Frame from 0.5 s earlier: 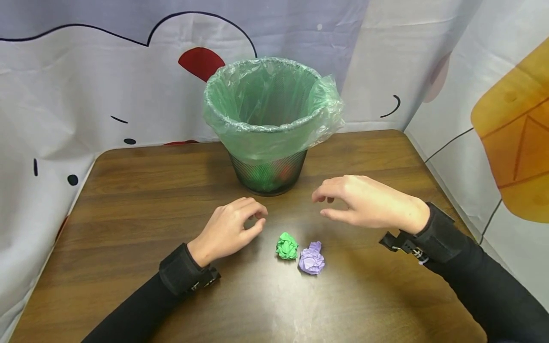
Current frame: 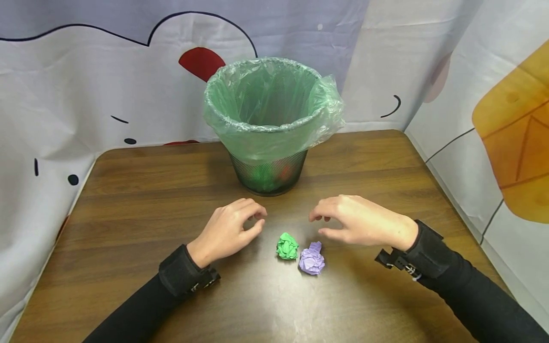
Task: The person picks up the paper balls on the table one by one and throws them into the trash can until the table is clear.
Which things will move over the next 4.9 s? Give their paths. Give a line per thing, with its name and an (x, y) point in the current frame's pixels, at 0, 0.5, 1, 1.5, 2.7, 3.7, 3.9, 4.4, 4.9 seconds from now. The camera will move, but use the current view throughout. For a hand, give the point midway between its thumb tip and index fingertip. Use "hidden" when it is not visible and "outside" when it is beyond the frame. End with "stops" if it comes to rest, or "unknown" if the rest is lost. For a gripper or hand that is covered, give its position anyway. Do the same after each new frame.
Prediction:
green paper ball: (287, 247) (287, 247) (287, 247) (287, 247) (289, 248) (275, 223) (271, 214) (257, 178) (246, 128)
left hand: (261, 218) (262, 218) (261, 219) (261, 219) (290, 243) (275, 222) (271, 213) (256, 176) (245, 127)
right hand: (312, 227) (309, 240) (305, 258) stops

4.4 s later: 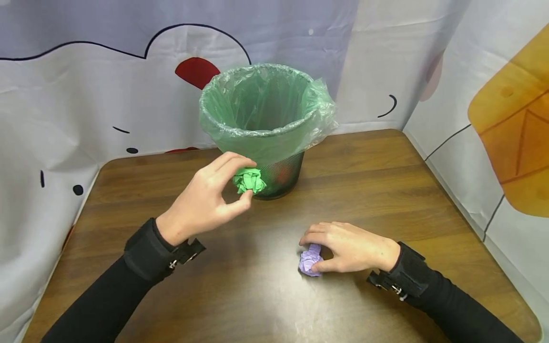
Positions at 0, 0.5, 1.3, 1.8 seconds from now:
green paper ball: (250, 181) (236, 133) (229, 80) (232, 59)
left hand: (250, 180) (236, 132) (231, 77) (235, 56)

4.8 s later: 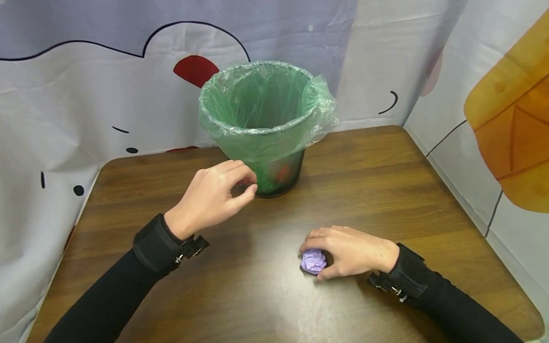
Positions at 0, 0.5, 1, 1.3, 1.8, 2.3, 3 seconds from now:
purple paper ball: (313, 261) (313, 262) (315, 259) (313, 254) (305, 232) (304, 184) (301, 101)
left hand: (250, 187) (254, 203) (256, 207) (257, 208) (256, 212) (259, 215) (262, 219)
right hand: (304, 264) (305, 264) (307, 260) (307, 254) (299, 232) (298, 186) (294, 105)

